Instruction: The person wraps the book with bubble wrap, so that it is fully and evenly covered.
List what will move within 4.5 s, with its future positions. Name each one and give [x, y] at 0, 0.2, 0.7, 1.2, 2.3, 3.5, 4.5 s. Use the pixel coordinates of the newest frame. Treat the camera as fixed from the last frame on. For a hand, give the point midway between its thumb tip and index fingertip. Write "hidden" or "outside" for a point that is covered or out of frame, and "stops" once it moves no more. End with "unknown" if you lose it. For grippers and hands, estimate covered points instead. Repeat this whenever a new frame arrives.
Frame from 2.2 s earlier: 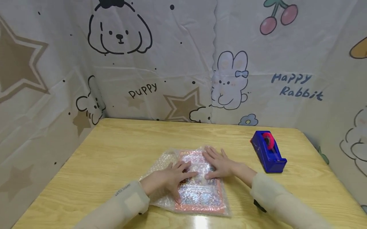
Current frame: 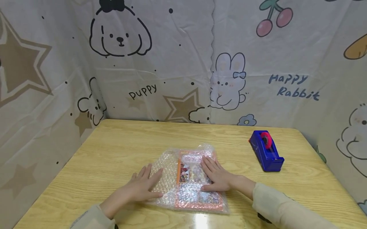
bubble wrap sheet: [186, 180] [186, 180] [184, 179] [194, 179] [200, 180] stops
left hand: [164, 178] [161, 176] [152, 163] [170, 165] [193, 165] [191, 159] [194, 189]

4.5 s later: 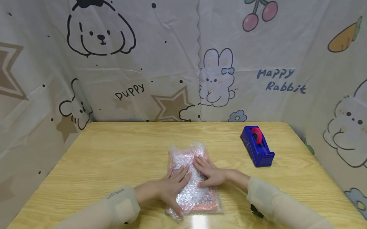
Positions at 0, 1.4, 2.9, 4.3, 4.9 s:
blue tape dispenser: [257, 146] [257, 146] [252, 146] [251, 143] [251, 143]
left hand: [187, 190] [189, 182] stops
right hand: [195, 171] [213, 170] [251, 144] [257, 158] [255, 163]

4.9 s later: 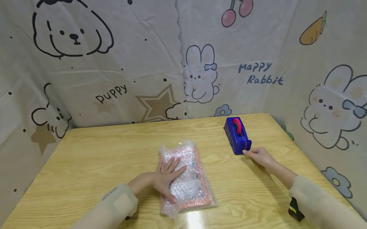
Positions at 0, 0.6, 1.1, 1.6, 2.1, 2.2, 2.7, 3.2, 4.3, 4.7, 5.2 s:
strip of clear tape: [243, 144] [244, 141] [244, 142] [244, 142] [244, 146] [244, 146] [246, 145] [249, 152] [245, 142] stops
right hand: [242, 155] [246, 144] [243, 145] [247, 147] [242, 151] [242, 152] [246, 149] [247, 153] [245, 144] stops

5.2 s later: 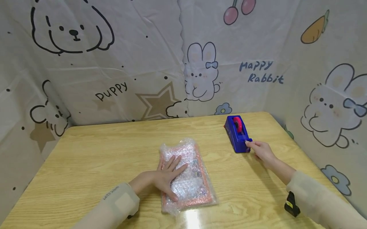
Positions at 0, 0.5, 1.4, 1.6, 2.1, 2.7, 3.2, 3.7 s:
strip of clear tape: [247, 142] [241, 145] [192, 166] [196, 166] [197, 169] [194, 172] [195, 172] hidden
left hand: [183, 179] [183, 179] [183, 180] [183, 179] [186, 185] [186, 185] [184, 188] [182, 191]
right hand: [245, 145] [237, 144] [195, 157] [199, 156] [199, 161] [193, 175] [195, 172] [196, 173]

